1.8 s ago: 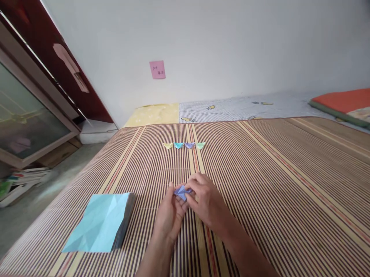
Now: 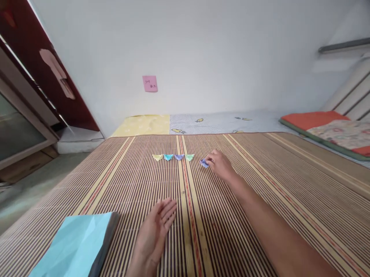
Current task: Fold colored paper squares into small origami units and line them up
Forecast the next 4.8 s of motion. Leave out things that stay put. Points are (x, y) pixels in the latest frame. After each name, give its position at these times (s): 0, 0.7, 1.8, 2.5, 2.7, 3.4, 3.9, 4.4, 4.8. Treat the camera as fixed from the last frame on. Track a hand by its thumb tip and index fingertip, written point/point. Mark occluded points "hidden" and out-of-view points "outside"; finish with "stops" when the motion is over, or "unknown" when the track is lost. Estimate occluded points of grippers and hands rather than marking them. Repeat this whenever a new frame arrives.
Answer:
purple origami unit: (205, 163) (198, 158) (197, 158) (197, 158) (197, 158) hidden hidden hidden hidden
right hand: (207, 161)/(206, 163) (198, 156)/(199, 152) (197, 156)/(198, 152) unknown

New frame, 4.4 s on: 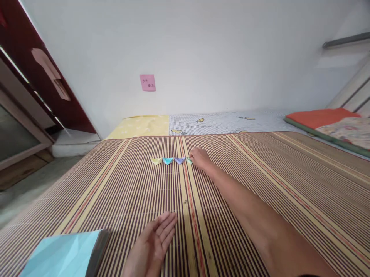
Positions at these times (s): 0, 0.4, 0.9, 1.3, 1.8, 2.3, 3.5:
right hand: (188, 158)/(189, 154) (187, 158)/(188, 154) (199, 156)/(200, 152) (191, 157)/(191, 153) (192, 158)/(191, 155) (198, 156)/(199, 152) (199, 157)/(200, 153)

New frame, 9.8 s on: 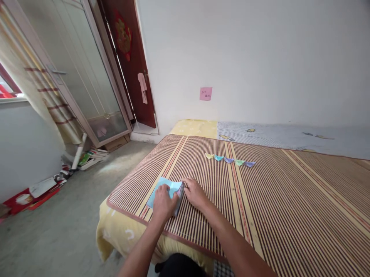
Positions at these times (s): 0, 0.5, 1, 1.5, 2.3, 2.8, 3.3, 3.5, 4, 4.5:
light blue paper square: (167, 192) (167, 180) (242, 195) (248, 187) (227, 187) (227, 179) (244, 188) (249, 193) (249, 188) (249, 187)
left hand: (174, 192)/(171, 190) (172, 188)/(169, 190) (225, 181)/(219, 186) (231, 182)/(228, 183) (238, 197)/(231, 191) (228, 180)/(221, 185) (241, 187)/(237, 192) (229, 180)/(230, 188) (231, 182)/(231, 194) (247, 191)/(242, 192)
right hand: (187, 188)/(179, 182) (204, 192)/(199, 187) (280, 179)/(242, 182) (264, 182)/(262, 186) (247, 186)/(247, 191) (244, 191)/(242, 191) (252, 187)/(247, 187) (254, 188)/(252, 193) (256, 183)/(257, 191) (255, 184)/(259, 192)

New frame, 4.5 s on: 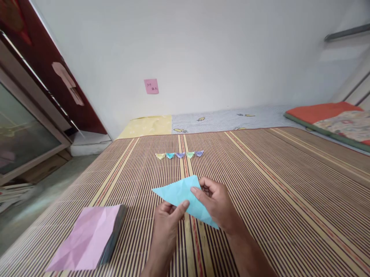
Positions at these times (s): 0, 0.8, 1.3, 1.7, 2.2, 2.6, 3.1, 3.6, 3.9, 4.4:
light blue paper square: (185, 195) (181, 195) (187, 190) (182, 190) (180, 191) (182, 193) (181, 193) (172, 195) (167, 189) (174, 195)
left hand: (185, 199)/(184, 199) (182, 196)/(183, 196) (172, 193)/(174, 193) (181, 194)/(183, 207) (180, 194)/(182, 200) (179, 194)/(182, 205) (183, 199)/(181, 186) (162, 192)/(163, 184) (158, 190)/(166, 180) (171, 194)/(170, 181)
right hand: (191, 188)/(197, 196) (185, 198)/(184, 201) (191, 194)/(191, 198) (197, 181)/(197, 197) (188, 193)/(188, 196) (194, 185)/(194, 195) (192, 191)/(197, 197) (203, 186)/(194, 176) (180, 204)/(170, 204) (183, 194)/(185, 202)

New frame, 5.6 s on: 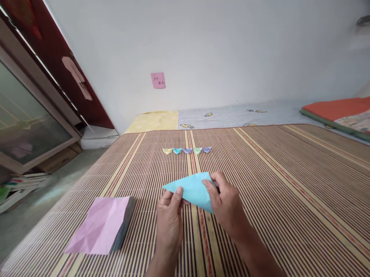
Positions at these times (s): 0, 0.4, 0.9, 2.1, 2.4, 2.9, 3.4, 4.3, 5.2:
light blue paper square: (193, 189) (199, 187) (172, 185) (179, 187) (188, 185) (177, 183) (180, 179) (192, 196) (193, 188)
left hand: (183, 187)/(183, 191) (186, 191)/(186, 188) (179, 186)/(176, 188) (184, 189)/(182, 190) (163, 182)/(166, 187) (178, 185)/(175, 195) (180, 186)/(184, 192) (188, 194)/(185, 200) (199, 195)/(199, 190)
right hand: (207, 179)/(209, 187) (212, 177)/(215, 185) (193, 192)/(197, 199) (199, 181)/(197, 192) (199, 183)/(207, 195) (198, 187)/(189, 175) (192, 186)/(194, 195) (202, 188)/(202, 191) (199, 189)/(202, 195)

